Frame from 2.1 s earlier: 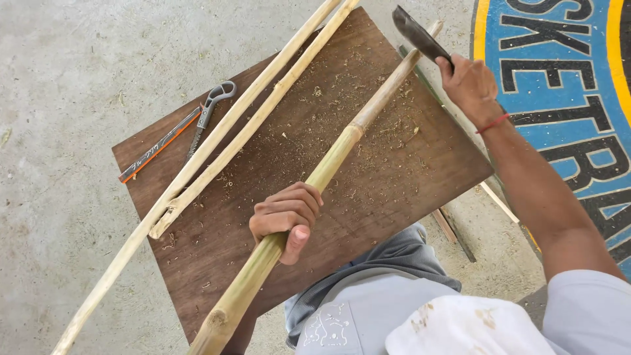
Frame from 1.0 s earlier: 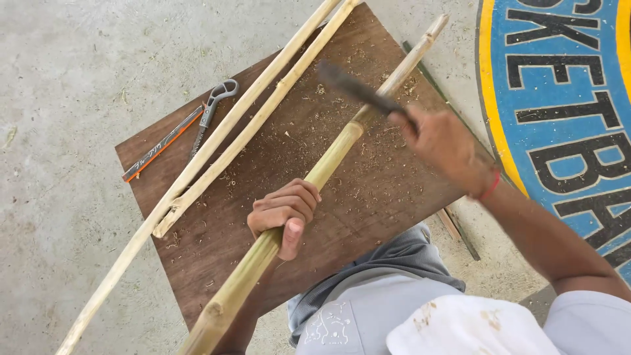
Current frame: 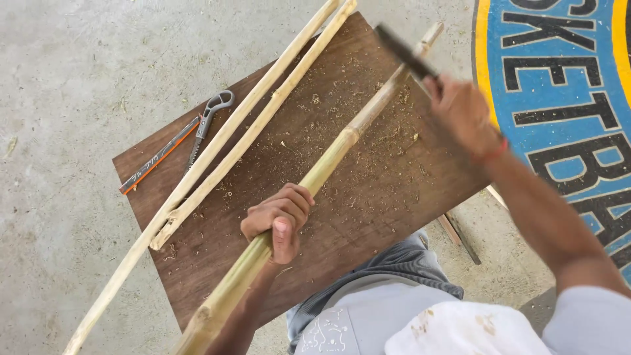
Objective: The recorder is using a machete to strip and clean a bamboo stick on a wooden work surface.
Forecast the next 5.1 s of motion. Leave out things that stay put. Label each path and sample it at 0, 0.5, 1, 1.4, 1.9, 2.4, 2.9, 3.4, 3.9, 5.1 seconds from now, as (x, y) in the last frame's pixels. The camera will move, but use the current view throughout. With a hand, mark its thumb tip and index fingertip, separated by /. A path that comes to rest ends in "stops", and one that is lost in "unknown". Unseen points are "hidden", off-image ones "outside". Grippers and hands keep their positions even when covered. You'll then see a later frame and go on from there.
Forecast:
green-yellow bamboo stick: (314, 180) (314, 180) (311, 174) (309, 175) (312, 177) (320, 176) (328, 176) (329, 177) (329, 174) (319, 166)
machete: (425, 73) (443, 55) (405, 92) (393, 97) (435, 59) (377, 121) (374, 131) (418, 81) (420, 77) (407, 86)
left hand: (282, 219)/(295, 231) (271, 215)/(290, 230) (262, 197)/(281, 216) (263, 194)/(282, 214) (281, 218)/(292, 218) (304, 212)/(309, 224) (323, 216)/(322, 225) (318, 216)/(322, 224) (322, 211)/(321, 218) (296, 190)/(307, 205)
right hand: (427, 79)/(441, 90) (443, 60)/(455, 70) (406, 102)/(421, 110) (396, 107)/(411, 116) (436, 64)/(449, 76) (382, 133)/(399, 138) (380, 140)/(397, 145) (421, 89)/(434, 99) (419, 84)/(434, 96) (407, 96)/(425, 106)

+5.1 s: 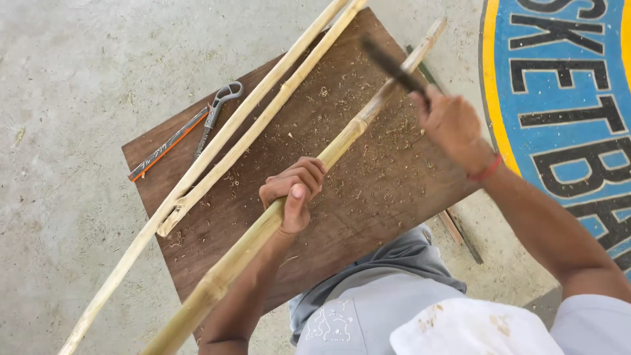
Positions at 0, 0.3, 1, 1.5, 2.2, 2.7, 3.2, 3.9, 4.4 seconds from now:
green-yellow bamboo stick: (324, 162) (330, 165) (333, 177) (332, 179) (327, 172) (326, 173) (323, 166) (327, 164) (336, 161)
machete: (411, 85) (414, 80) (443, 59) (438, 66) (433, 70) (443, 58) (395, 99) (439, 57) (389, 106)
left hand: (301, 185)/(311, 201) (310, 196)/(316, 208) (332, 222)/(319, 229) (326, 226)/(321, 231) (301, 191)/(308, 212) (299, 199)/(315, 213) (294, 179)/(308, 201) (297, 180)/(308, 206) (309, 178)/(323, 201)
right hand: (412, 95)/(429, 106) (414, 89)/(429, 100) (438, 72)/(451, 82) (439, 71)/(450, 82) (434, 78)/(445, 89) (439, 70)/(451, 79) (396, 108)/(412, 118) (438, 62)/(450, 73) (391, 116)/(407, 123)

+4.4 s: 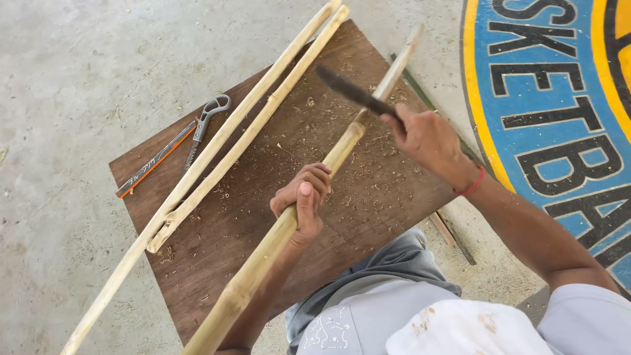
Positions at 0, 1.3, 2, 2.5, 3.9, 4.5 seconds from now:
machete: (384, 109) (394, 92) (396, 97) (373, 114) (410, 72) (386, 101)
left hand: (305, 181)/(319, 203) (326, 183)/(333, 198) (357, 197)/(337, 207) (347, 193)/(330, 204) (347, 215)/(328, 224) (348, 215)/(327, 225)
right hand: (386, 119)/(401, 126) (393, 99)/(409, 109) (397, 105)/(408, 119) (380, 121)/(396, 127) (410, 73)/(416, 86) (388, 102)/(395, 117)

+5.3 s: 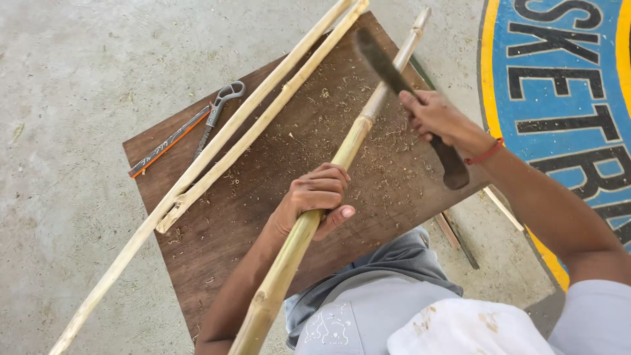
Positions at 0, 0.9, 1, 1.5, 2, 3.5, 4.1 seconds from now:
machete: (404, 91) (408, 82) (395, 102) (407, 97) (389, 124) (399, 91) (363, 138)
left hand: (360, 210)/(335, 218) (360, 218)/(332, 224) (361, 218)/(330, 222) (363, 218)/(332, 222) (355, 196)/(333, 206) (370, 238)/(341, 225) (356, 214)/(334, 214)
right hand: (401, 99)/(406, 116) (406, 89)/(410, 106) (399, 103)/(405, 118) (405, 104)/(412, 119) (393, 125)/(397, 142) (397, 93)/(407, 113) (367, 149)/(375, 149)

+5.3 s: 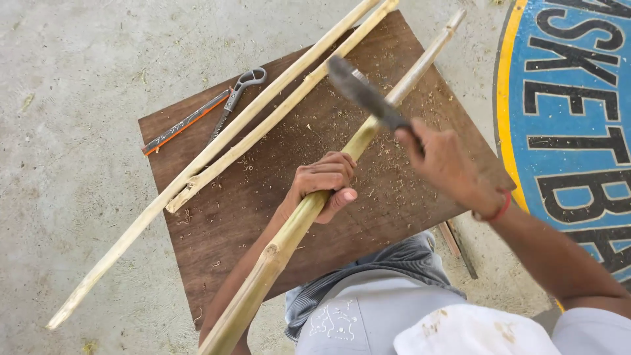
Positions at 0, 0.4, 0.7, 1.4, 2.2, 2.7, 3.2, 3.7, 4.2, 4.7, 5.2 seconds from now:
green-yellow bamboo stick: (349, 153) (350, 150) (357, 154) (370, 163) (326, 134) (326, 124) (324, 120) (324, 116) (347, 112) (320, 108) (325, 109)
machete: (396, 122) (408, 114) (431, 102) (410, 143) (398, 119) (421, 103) (392, 133) (387, 135) (440, 88) (420, 98) (434, 102)
left hand: (359, 196)/(339, 197) (357, 186)/(341, 192) (371, 204)/(350, 202) (386, 226)/(367, 215) (282, 144)/(300, 163) (265, 131)/(290, 148) (244, 127)/(272, 142) (253, 131)/(276, 141) (299, 147)/(309, 145) (237, 123)/(266, 137) (240, 118)/(271, 131)
right hand: (403, 132)/(417, 144) (414, 126)/(428, 135) (425, 116)/(437, 125) (414, 155)/(427, 153) (401, 132)/(414, 139) (421, 110)/(433, 120) (398, 147)/(410, 152) (393, 138)/(403, 146) (441, 97)/(449, 107) (423, 108)/(432, 119) (434, 111)/(444, 120)

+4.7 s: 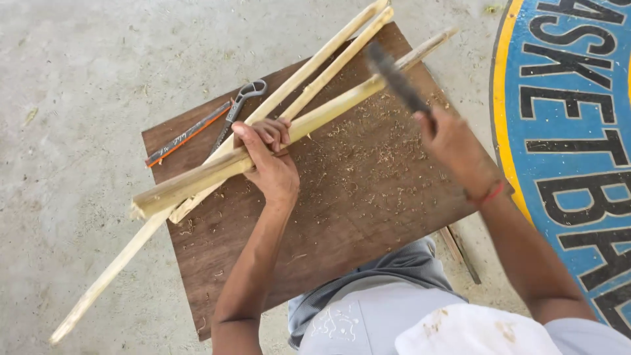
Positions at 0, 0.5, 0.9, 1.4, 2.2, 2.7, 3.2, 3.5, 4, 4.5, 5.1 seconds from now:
green-yellow bamboo stick: (319, 116) (324, 116) (321, 111) (318, 100) (326, 111) (334, 132) (338, 125) (331, 135) (346, 139) (367, 151) (358, 158)
machete: (416, 105) (430, 108) (432, 98) (388, 118) (448, 87) (411, 118) (449, 96) (406, 131) (437, 113) (460, 100) (419, 126)
left hand: (239, 132)/(267, 145) (242, 127)/(271, 138) (232, 123)/(258, 130) (255, 122)/(258, 115) (269, 149)/(264, 134) (269, 170)/(290, 166) (312, 147)/(301, 144) (271, 159)/(284, 170) (318, 172)/(315, 189) (358, 238)/(338, 229) (347, 247)/(322, 239)
right hand: (419, 114)/(428, 124) (430, 117)/(440, 126) (430, 109)/(436, 122) (395, 130)/(404, 135) (449, 90)/(458, 101) (414, 131)/(423, 137) (448, 103)/(461, 112) (408, 145)/(417, 154) (439, 123)/(450, 132) (460, 109)/(472, 113) (427, 128)/(436, 130)

